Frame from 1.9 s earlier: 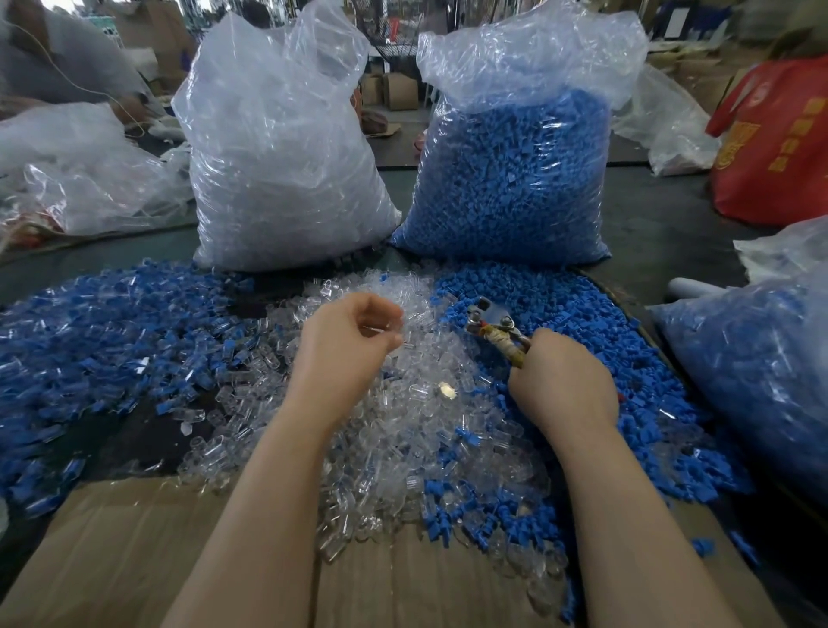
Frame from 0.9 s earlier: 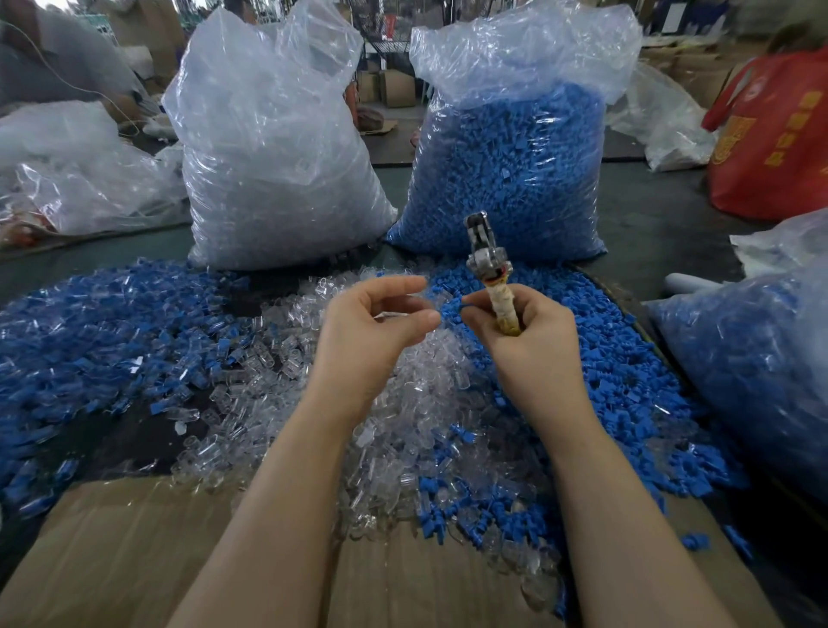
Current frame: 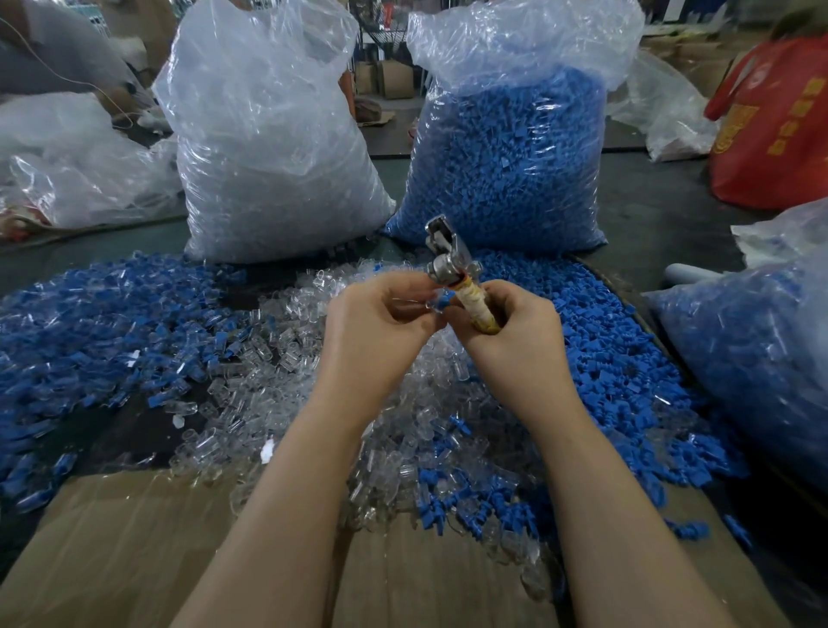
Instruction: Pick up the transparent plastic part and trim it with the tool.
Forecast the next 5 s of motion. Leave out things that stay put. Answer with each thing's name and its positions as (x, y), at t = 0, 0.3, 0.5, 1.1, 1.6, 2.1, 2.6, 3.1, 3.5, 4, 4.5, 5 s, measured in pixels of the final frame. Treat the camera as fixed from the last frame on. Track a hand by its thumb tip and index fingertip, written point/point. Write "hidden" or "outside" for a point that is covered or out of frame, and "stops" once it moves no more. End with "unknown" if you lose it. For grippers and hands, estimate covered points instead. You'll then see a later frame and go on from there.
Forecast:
metal pliers with taped handle: (467, 287) (470, 286) (463, 288) (483, 282) (472, 284) (470, 287) (461, 312) (463, 316) (463, 319) (485, 315) (507, 325) (503, 333)
transparent plastic part: (431, 303) (436, 297) (432, 295) (413, 273) (437, 293) (433, 288) (410, 269) (416, 273) (418, 278) (264, 278) hidden hidden
small blue plastic part: (444, 299) (447, 297) (441, 295) (418, 280) (443, 294) (437, 292) (417, 276) (421, 281) (421, 285) (272, 283) hidden hidden
left hand: (442, 319)/(441, 287) (441, 309)/(439, 289) (435, 308)/(436, 289) (420, 287)/(410, 265) (439, 301)/(437, 284) (435, 299)/(434, 281) (413, 284)/(402, 261) (416, 286)/(411, 256) (414, 287)/(411, 254) (267, 279)/(277, 279) (182, 314)/(209, 319) (349, 331)/(347, 311)
right hand: (446, 308)/(461, 320) (444, 305)/(455, 315) (440, 307)/(451, 319) (460, 295)/(467, 312) (444, 301)/(450, 303) (442, 305)/(452, 312) (444, 335)/(461, 339) (461, 343)/(459, 339) (472, 350)/(459, 340) (485, 328)/(504, 327) (520, 340)/(538, 332) (517, 352)/(530, 344)

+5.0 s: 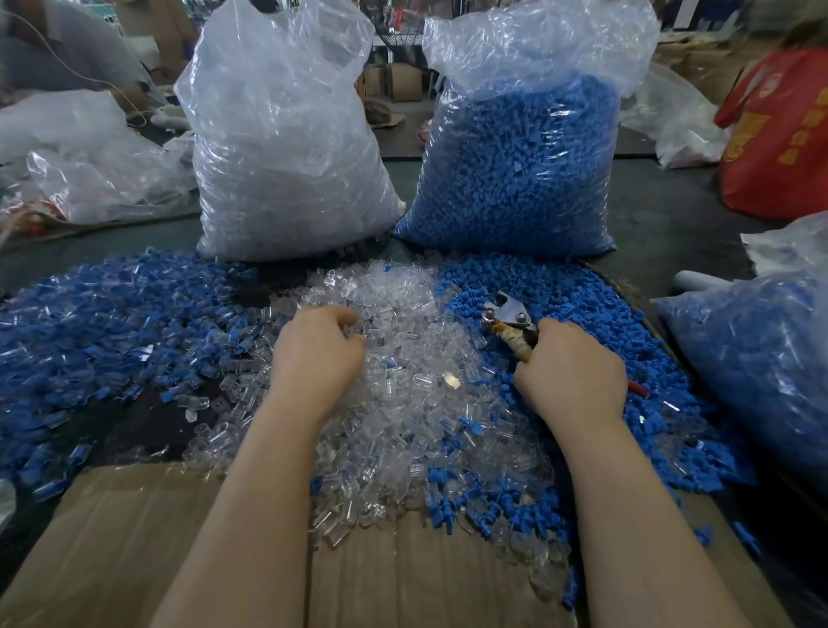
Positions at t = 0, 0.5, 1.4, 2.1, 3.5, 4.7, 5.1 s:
metal pliers with taped handle: (512, 335) (510, 335) (518, 276) (495, 282) (493, 282) (491, 291) (484, 295)
transparent plastic part: hidden (366, 320) (431, 286) (452, 290) (453, 290) (455, 296) (453, 297)
left hand: (360, 330)/(358, 310) (371, 315)/(371, 316) (433, 293)/(437, 275) (446, 302)/(455, 282) (454, 300)/(455, 273) (456, 305)/(457, 284) (452, 307)/(454, 290)
right hand: (527, 355)/(539, 347) (524, 354)/(538, 347) (474, 292)/(481, 292) (463, 293)/(473, 304) (465, 293)/(470, 312) (464, 304)/(467, 307) (464, 311)/(470, 312)

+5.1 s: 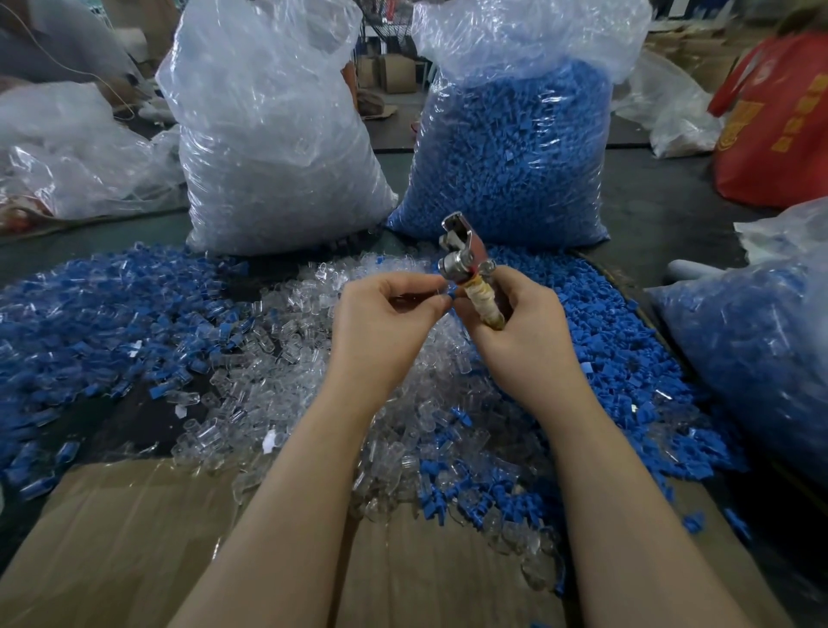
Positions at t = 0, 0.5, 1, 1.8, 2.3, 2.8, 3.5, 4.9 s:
metal pliers with taped handle: (476, 286) (482, 294) (473, 308) (474, 311) (503, 317) (510, 328) (509, 321) (496, 281)
transparent plastic part: (445, 289) (421, 258) (427, 263) (412, 268) (212, 304) hidden hidden hidden
small blue plastic part: (452, 289) (424, 266) (432, 271) (400, 261) hidden hidden hidden hidden
transparent plastic part: hidden hidden hidden hidden hidden hidden (390, 329) (453, 282)
left hand: (444, 299)/(446, 281) (423, 274)/(418, 253) (429, 280)/(424, 249) (397, 273)/(403, 254) (212, 313)/(224, 290) (296, 284)/(301, 275) (393, 330)/(394, 330) (456, 298)/(459, 272)
right hand: (456, 303)/(462, 304) (458, 313)/(464, 312) (453, 333)/(455, 326) (473, 332)/(482, 334) (513, 326)/(530, 332) (521, 349)/(540, 339) (518, 334)/(531, 331) (456, 296)/(464, 293)

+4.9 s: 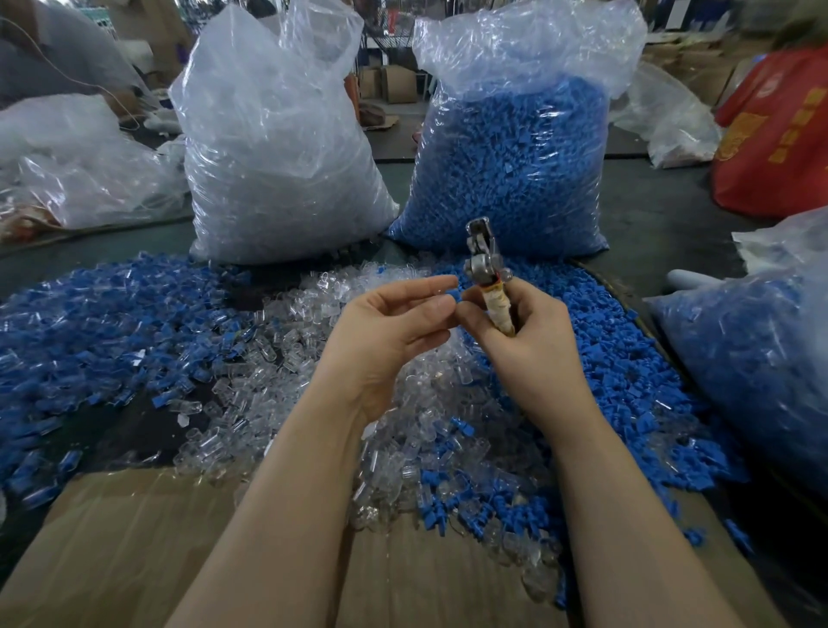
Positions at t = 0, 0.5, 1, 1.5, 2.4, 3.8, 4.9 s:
metal pliers with taped handle: (494, 291) (501, 290) (498, 291) (501, 290) (501, 289) (492, 296) (473, 328)
transparent plastic part: (452, 293) (448, 301) (453, 304) (446, 298) (445, 290) (427, 276) (430, 282)
small blue plastic part: hidden hidden hidden (455, 309) (453, 298) (434, 281) (434, 290)
left hand: (454, 308)/(458, 283) (454, 317)/(459, 289) (453, 318)/(452, 301) (447, 317)/(451, 288) (442, 308)/(449, 289) (437, 291)/(432, 266) (433, 297)/(431, 263)
right hand: (455, 306)/(462, 303) (454, 305)/(464, 307) (455, 303)/(463, 304) (457, 299)/(468, 306) (460, 292)/(465, 295) (465, 303)/(464, 308) (469, 346)/(458, 340)

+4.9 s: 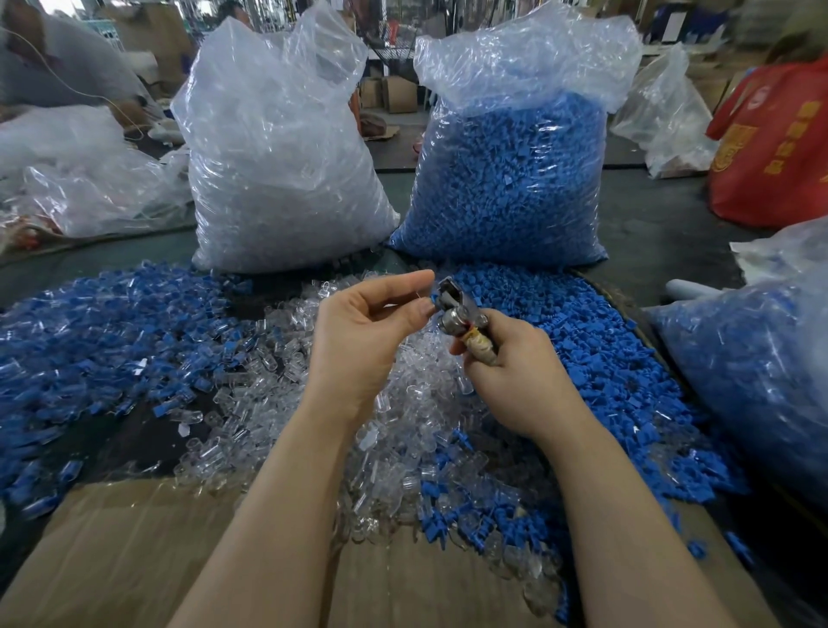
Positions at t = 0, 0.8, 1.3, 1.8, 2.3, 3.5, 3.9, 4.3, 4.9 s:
metal pliers with taped handle: (474, 338) (478, 335) (467, 340) (443, 324) (510, 336) (519, 260) (508, 260) (480, 267) (490, 263)
transparent plastic part: (431, 293) (194, 330) hidden hidden hidden hidden hidden hidden hidden
small blue plastic part: hidden hidden hidden hidden hidden hidden (464, 311) (449, 314) (446, 318)
left hand: (434, 307)/(431, 274) (187, 332)/(201, 310) (437, 297)/(431, 314) (433, 309)/(426, 314) (408, 357)/(389, 318) (449, 335)/(447, 310) (441, 324)/(434, 303) (442, 336)/(443, 311) (440, 333)/(441, 311)
right hand: (469, 356)/(458, 350) (470, 346)/(479, 351) (464, 356)/(470, 346) (473, 357)/(475, 314) (533, 367)/(553, 355) (459, 308)/(472, 297) (456, 311)/(470, 295) (443, 318)/(459, 305) (448, 319)/(461, 303)

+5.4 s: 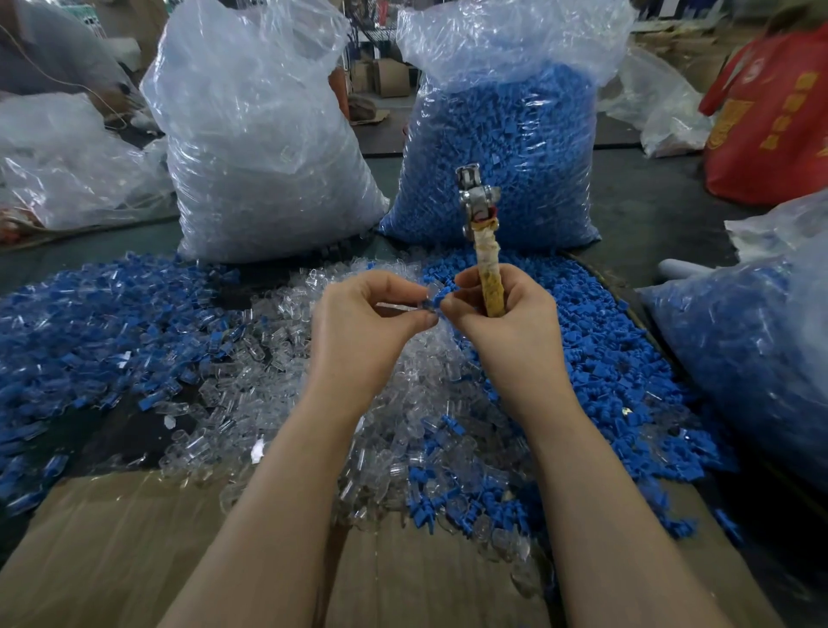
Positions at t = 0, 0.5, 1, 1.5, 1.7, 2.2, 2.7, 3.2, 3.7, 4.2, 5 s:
metal pliers with taped handle: (485, 241) (485, 242) (487, 240) (486, 242) (487, 239) (474, 256) (465, 257) (459, 260) (468, 255) (466, 257) (454, 282)
transparent plastic part: (426, 303) (428, 298) (432, 294) (433, 295) (433, 294) (407, 269) (406, 274) (430, 290) (432, 288) (430, 287) (411, 272)
small blue plastic part: (436, 299) (438, 295) (438, 291) (438, 292) (438, 291) (408, 276) (412, 283) (436, 291) (438, 290) (436, 288) (403, 268)
left hand: (435, 319)/(430, 296) (437, 308)/(430, 294) (438, 305)/(432, 294) (435, 305)/(428, 296) (435, 303)/(428, 294) (412, 284)/(401, 265) (410, 289)/(402, 277) (430, 303)/(426, 292) (434, 301)/(431, 276) (433, 303)/(430, 280) (407, 274)/(396, 264)
right hand: (441, 297)/(456, 281) (442, 294)/(455, 278) (444, 291)/(457, 279) (439, 294)/(452, 284) (440, 291)/(454, 281) (444, 305)/(447, 296) (440, 300)/(448, 311) (439, 293)/(444, 311) (444, 289)/(447, 312) (442, 288)/(446, 312) (441, 338)/(449, 328)

